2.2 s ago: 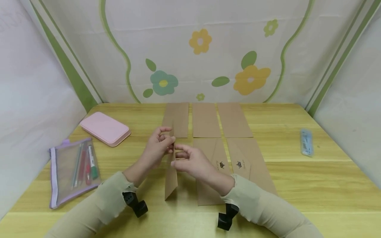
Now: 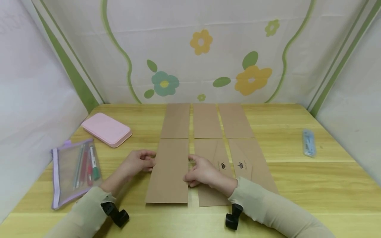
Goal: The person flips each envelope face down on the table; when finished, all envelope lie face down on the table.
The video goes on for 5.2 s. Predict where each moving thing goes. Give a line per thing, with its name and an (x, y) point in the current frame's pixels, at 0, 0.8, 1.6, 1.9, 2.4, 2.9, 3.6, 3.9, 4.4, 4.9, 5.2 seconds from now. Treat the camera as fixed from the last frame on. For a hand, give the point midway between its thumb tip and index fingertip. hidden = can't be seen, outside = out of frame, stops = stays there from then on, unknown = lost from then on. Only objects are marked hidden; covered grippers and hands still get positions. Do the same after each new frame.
brown paper envelope: (213, 169) (213, 169) (213, 169) (213, 169) (213, 169) (213, 169) (212, 169) (212, 169) (207, 165) (202, 163) (202, 162)
left hand: (154, 160) (154, 160) (178, 154) (190, 154) (196, 153) (197, 154) (195, 151) (195, 150) (194, 149) (191, 145) (192, 142)
right hand: (185, 168) (184, 169) (203, 162) (215, 164) (229, 164) (229, 163) (229, 165) (228, 166) (222, 165) (212, 165) (208, 166)

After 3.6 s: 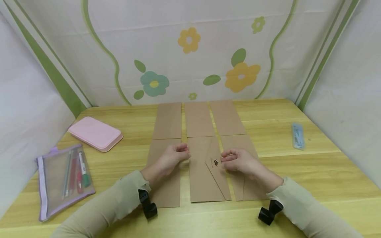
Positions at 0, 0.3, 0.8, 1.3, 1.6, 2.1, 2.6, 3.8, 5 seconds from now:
brown paper envelope: (206, 167) (205, 168) (200, 164) (195, 163) (195, 161) (198, 160) (200, 162) (205, 160) (205, 148)
left hand: (188, 151) (188, 150) (186, 149) (183, 145) (185, 141) (193, 139) (196, 137) (204, 136) (185, 142)
right hand: (222, 162) (221, 164) (215, 163) (205, 164) (202, 165) (201, 163) (200, 153) (206, 154) (223, 143)

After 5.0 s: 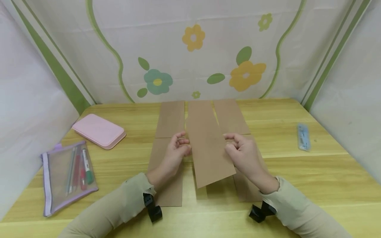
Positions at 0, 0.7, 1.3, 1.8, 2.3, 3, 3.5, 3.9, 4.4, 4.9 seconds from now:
brown paper envelope: (208, 148) (206, 151) (207, 166) stops
left hand: (188, 141) (185, 141) (189, 154) (191, 157) (192, 156) (216, 152) (227, 154) (232, 153) (230, 154) (228, 152)
right hand: (226, 143) (223, 143) (221, 156) (220, 160) (222, 156) (245, 143) (262, 151) (262, 153) stops

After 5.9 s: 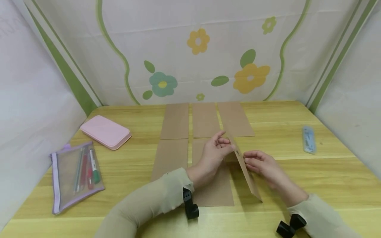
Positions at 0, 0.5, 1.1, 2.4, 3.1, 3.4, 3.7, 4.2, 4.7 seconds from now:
brown paper envelope: (242, 163) (243, 160) (245, 160) (249, 152) (251, 146) (250, 151) (249, 157) (251, 165) (253, 168)
left hand: (231, 139) (238, 134) (242, 133) (239, 142) (230, 143) (229, 143) (230, 146) (233, 154) (234, 159)
right hand: (246, 158) (241, 151) (243, 149) (263, 142) (270, 141) (265, 142) (265, 151) (267, 158) (269, 159)

